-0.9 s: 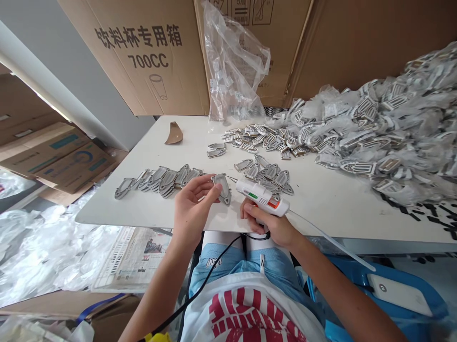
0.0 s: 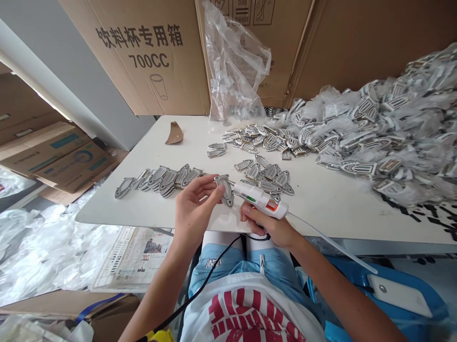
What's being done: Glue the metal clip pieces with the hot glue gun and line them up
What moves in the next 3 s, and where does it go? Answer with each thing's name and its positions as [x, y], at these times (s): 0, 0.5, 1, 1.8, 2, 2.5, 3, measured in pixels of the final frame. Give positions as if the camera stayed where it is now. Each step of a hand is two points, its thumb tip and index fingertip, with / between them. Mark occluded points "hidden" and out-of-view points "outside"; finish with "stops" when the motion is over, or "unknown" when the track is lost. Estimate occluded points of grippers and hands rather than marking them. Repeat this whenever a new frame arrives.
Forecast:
white hot glue gun: [261, 199] [262, 200] [264, 199] [263, 200] [264, 200] [264, 199] [287, 193]
silver metal clip piece: [226, 189] [226, 189] [220, 188] [100, 184] [111, 186] [114, 188] [105, 184]
left hand: [225, 187]/[219, 178] [225, 186]/[219, 177] [221, 185]/[215, 176] [108, 177]/[105, 176] [116, 179]/[114, 180] [118, 183]/[115, 184] [209, 176]/[211, 175]
right hand: [244, 207]/[245, 220] [244, 208]/[245, 220] [246, 207]/[247, 219] [246, 206]/[248, 219] [246, 206]/[247, 219] [247, 205]/[248, 217] [270, 188]/[266, 205]

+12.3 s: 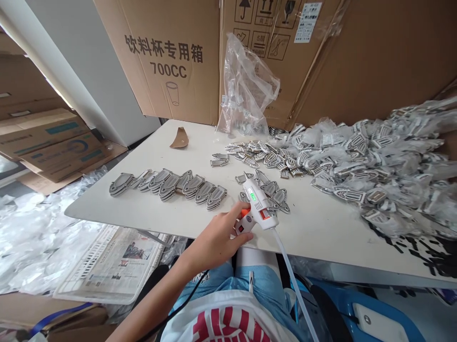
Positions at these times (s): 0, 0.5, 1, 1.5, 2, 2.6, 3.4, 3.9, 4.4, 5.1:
white hot glue gun: [258, 204] [254, 203] [286, 209] [296, 209] [302, 212] [289, 215] [278, 220] [277, 221] [279, 218] [281, 221]
silver metal clip piece: hidden hidden hidden hidden [258, 186] [253, 189] [250, 194] [250, 195] [251, 184] [240, 181]
left hand: [252, 234]/[255, 213] [255, 237]/[256, 218] [269, 233]/[273, 207] [250, 197]/[266, 195] [261, 189]/[258, 186] [258, 195]/[246, 190] [256, 196]/[245, 196] [255, 198]/[245, 197] [245, 198]/[249, 195] [246, 188]/[238, 177]

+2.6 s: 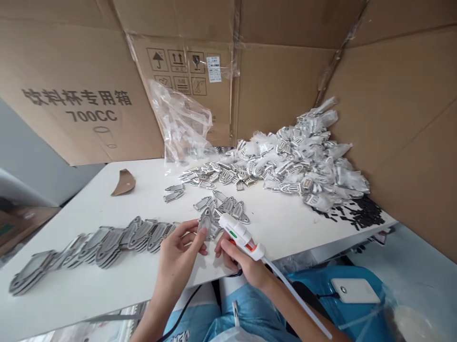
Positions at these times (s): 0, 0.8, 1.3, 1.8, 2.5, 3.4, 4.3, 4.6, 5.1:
white hot glue gun: [241, 237] [235, 245] [235, 245] [235, 243] [237, 245] [236, 247] stops
silver metal clip piece: [206, 222] [198, 232] [198, 233] [197, 221] [185, 222] [176, 235] [195, 244] stops
left hand: [209, 228]/[201, 225] [202, 233]/[195, 235] [202, 236]/[194, 237] [194, 238]/[196, 234] [191, 228]/[185, 217] [190, 232]/[174, 230] [197, 236]/[182, 228] stops
right hand: [222, 240]/[219, 255] [215, 250]/[222, 271] [216, 251]/[221, 274] [216, 249]/[207, 250] [218, 253]/[207, 256] [217, 255]/[215, 268] [213, 258]/[218, 273] [213, 258]/[219, 274] [214, 259]/[221, 276]

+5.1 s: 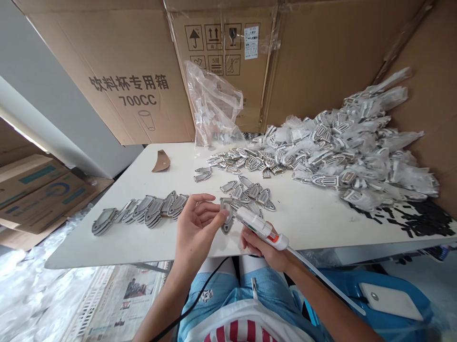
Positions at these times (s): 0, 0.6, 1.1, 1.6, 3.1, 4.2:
silver metal clip piece: [227, 216] [227, 216] [227, 216] [224, 213] [137, 193] [109, 211]
left hand: [230, 209]/[214, 201] [229, 210]/[212, 204] [228, 209]/[212, 203] [226, 210]/[210, 203] [139, 194]/[116, 192] [111, 206]/[99, 201]
right hand: [242, 232]/[247, 248] [242, 232]/[248, 249] [242, 231]/[248, 250] [241, 231]/[248, 250] [242, 232]/[240, 240] [243, 233]/[242, 241]

